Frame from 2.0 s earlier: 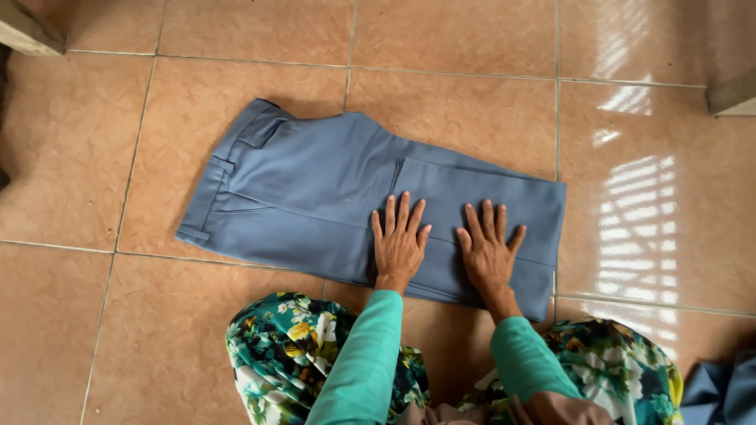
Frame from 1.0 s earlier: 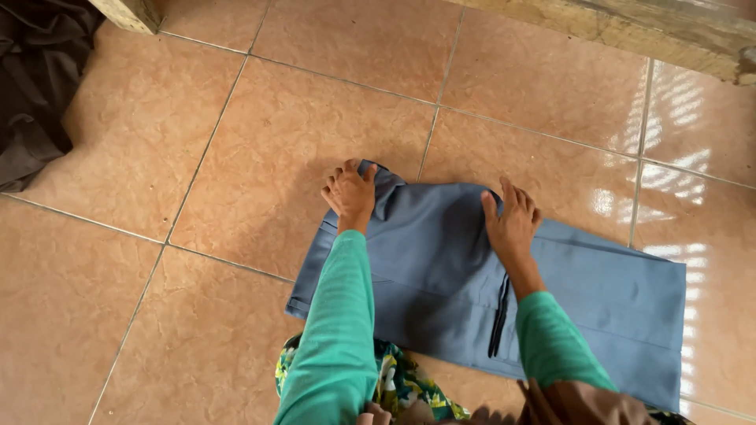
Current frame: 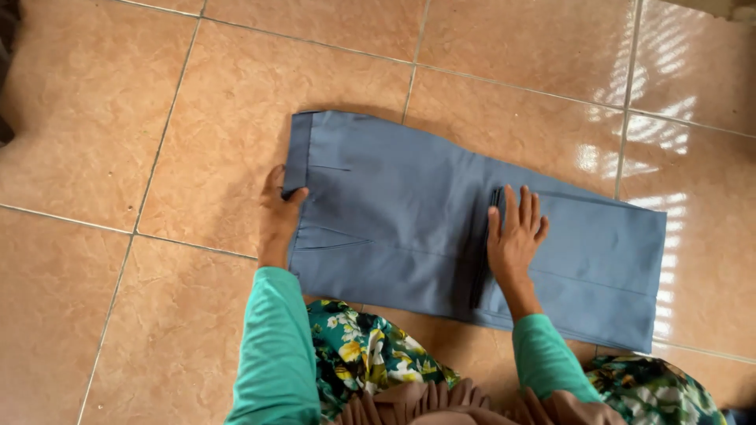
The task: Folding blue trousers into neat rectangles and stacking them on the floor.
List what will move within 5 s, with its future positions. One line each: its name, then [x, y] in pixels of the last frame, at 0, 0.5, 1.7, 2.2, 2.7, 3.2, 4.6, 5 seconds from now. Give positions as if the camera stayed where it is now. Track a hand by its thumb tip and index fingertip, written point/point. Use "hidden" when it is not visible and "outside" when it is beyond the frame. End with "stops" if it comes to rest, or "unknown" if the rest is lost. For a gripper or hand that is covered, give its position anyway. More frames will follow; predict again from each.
blue trousers: [461, 230] [457, 228] [472, 236] [569, 272] [576, 277] [511, 261] [490, 258] [490, 258]
left hand: [307, 189]/[279, 166] [301, 212]/[270, 208] [488, 298]/[498, 268] [520, 307]/[522, 275] [581, 292]/[575, 278] [452, 258]/[425, 241] [456, 267]/[450, 239] [454, 264]/[451, 236]
right hand: [493, 208]/[508, 187] [495, 234]/[512, 213] [634, 292]/[650, 286] outside [682, 301]/[705, 292] [536, 300]/[534, 284] [514, 237]/[527, 211] [528, 221]/[547, 193]

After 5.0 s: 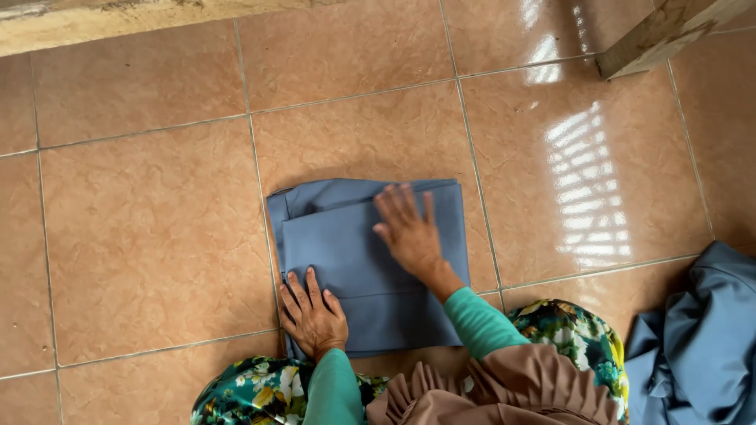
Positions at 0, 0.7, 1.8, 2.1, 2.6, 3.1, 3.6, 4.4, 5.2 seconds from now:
blue trousers: [369, 266] [369, 266] [367, 297] [316, 349] [379, 262] [385, 248] stops
left hand: [323, 292]/[308, 269] [323, 296]/[307, 274] [315, 353]/[280, 335] [276, 378]/[230, 360] [378, 333]/[380, 348] [307, 320]/[302, 308] [299, 317]/[301, 314] [305, 318]/[305, 330] [368, 345]/[372, 352]
right hand: [381, 225]/[384, 195] [400, 302]/[399, 275] [430, 352]/[416, 308] [390, 379]/[392, 363] [436, 322]/[448, 294] [461, 320]/[471, 302] [468, 332]/[474, 322] [469, 253]/[470, 257] [446, 252]/[468, 248]

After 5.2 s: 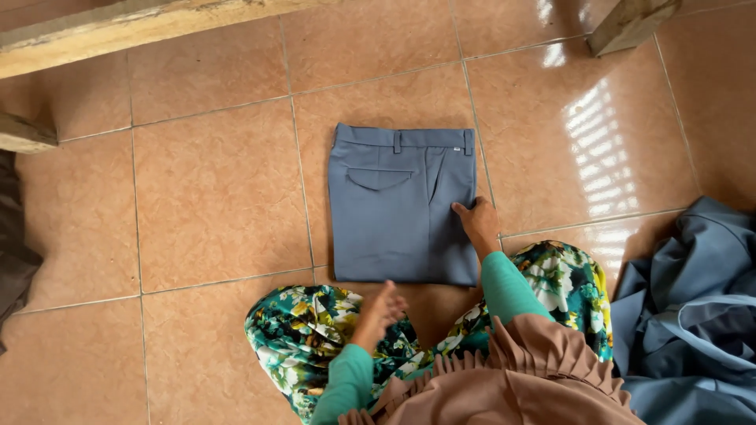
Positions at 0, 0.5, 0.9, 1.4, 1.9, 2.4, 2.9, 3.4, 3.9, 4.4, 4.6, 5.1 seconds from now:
blue trousers: [403, 204] [389, 214] [343, 241] [52, 374] [158, 354] [133, 364] [216, 305] stops
left hand: [386, 278]/[390, 288] [392, 267]/[386, 272] [335, 275]/[326, 267] [124, 401]/[113, 398] [210, 406]/[197, 417] [180, 389]/[151, 401] [215, 283]/[190, 279] [292, 241]/[276, 229] [436, 224]/[422, 204] [697, 367]/[713, 343] outside [742, 364]/[752, 362]
right hand: [454, 204]/[474, 203] [438, 213]/[456, 216] [421, 182]/[437, 184] [181, 220]/[201, 201] [223, 290]/[246, 269] [230, 280]/[237, 252] [258, 258]/[253, 229] [335, 234]/[344, 205] [464, 226]/[487, 202] [752, 373]/outside outside outside

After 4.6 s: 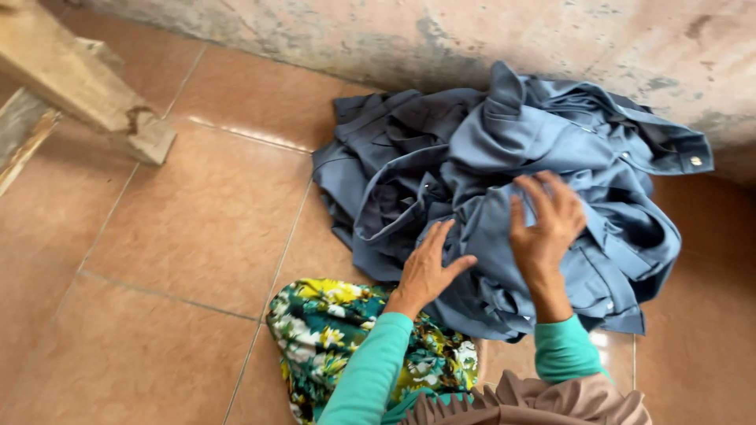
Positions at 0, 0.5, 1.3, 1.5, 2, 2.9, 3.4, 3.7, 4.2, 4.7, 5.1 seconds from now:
blue trousers: [508, 242] [468, 222] [426, 192] [385, 185] [360, 221] [321, 248] [324, 254] [297, 265] [235, 298] [184, 390] outside
left hand: [471, 258]/[452, 220] [398, 219]/[397, 213] [344, 257]/[320, 235] [275, 266]/[279, 257] [261, 326]/[244, 308] [190, 365]/[196, 377] [207, 344]/[226, 347] [121, 372]/[150, 371] outside outside outside
right hand: [509, 198]/[518, 182] [475, 200]/[482, 186] [337, 111]/[341, 109] [283, 110]/[284, 107] [321, 333]/[296, 296] [229, 340]/[211, 336] [252, 366]/[225, 341] [289, 319]/[258, 301] [253, 367]/[217, 361] outside outside

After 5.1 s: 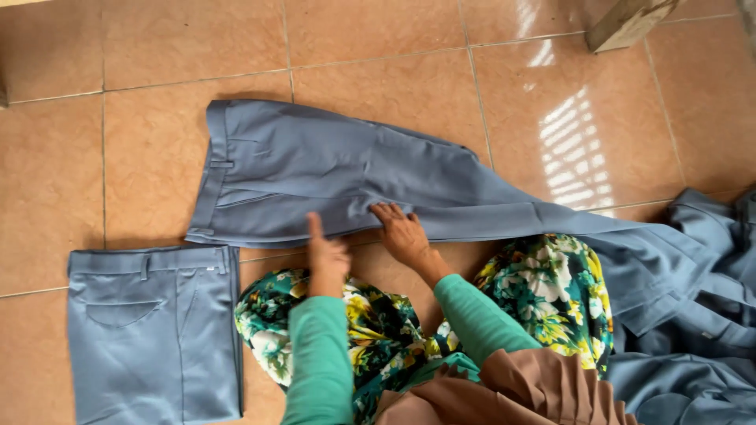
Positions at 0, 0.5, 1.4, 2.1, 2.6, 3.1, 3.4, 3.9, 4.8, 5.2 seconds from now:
blue trousers: [408, 183] [375, 182] [330, 188] [341, 131] [341, 176] [340, 178] [339, 179] [353, 159] [331, 175] [339, 177]
left hand: [309, 200]/[331, 231] [274, 198]/[296, 212] [323, 204]/[330, 217] [207, 157]/[211, 177] [323, 216]/[337, 244] [412, 222]/[430, 235] [355, 212]/[365, 217] [232, 149]/[250, 140] [288, 203]/[288, 214] [300, 218]/[297, 233]
right hand: [381, 228]/[371, 205] [419, 231]/[416, 232] [442, 232]/[443, 224] [505, 163]/[496, 164] [516, 200]/[515, 186] [529, 193]/[531, 183] [537, 203]/[536, 199] [526, 123]/[525, 114] [503, 197]/[510, 190] [497, 200]/[524, 192]

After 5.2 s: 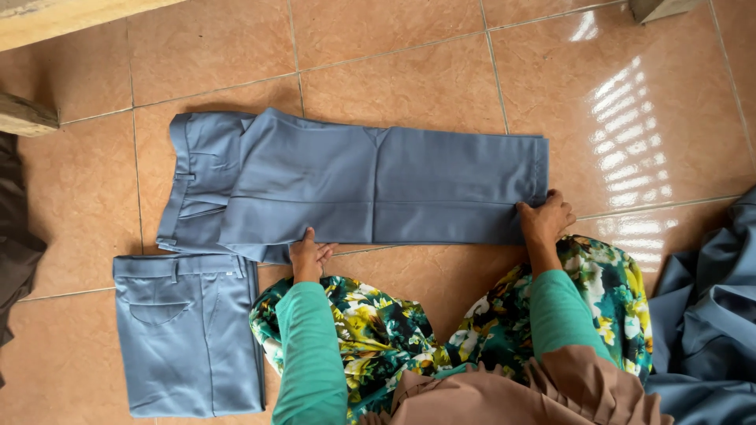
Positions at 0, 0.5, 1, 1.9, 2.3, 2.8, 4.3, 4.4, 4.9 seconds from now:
blue trousers: [351, 185] [355, 187] [435, 191] [354, 186] [351, 186] [351, 186] [400, 240] [404, 234] [398, 218]
left hand: [314, 228]/[314, 241] [367, 204]/[364, 192] [508, 212]/[501, 193] [368, 209]/[355, 204] [434, 201]/[430, 177] [402, 162]/[389, 139] [452, 268]/[460, 255] [443, 274]/[460, 270] [451, 275]/[466, 279]
right hand: [520, 205]/[552, 195] [523, 195]/[534, 181] [672, 148]/[671, 132] [475, 193]/[478, 180] [450, 182]/[450, 166] [473, 154]/[488, 128] [526, 197]/[529, 187] [474, 187]/[480, 160] [411, 254]/[412, 227]

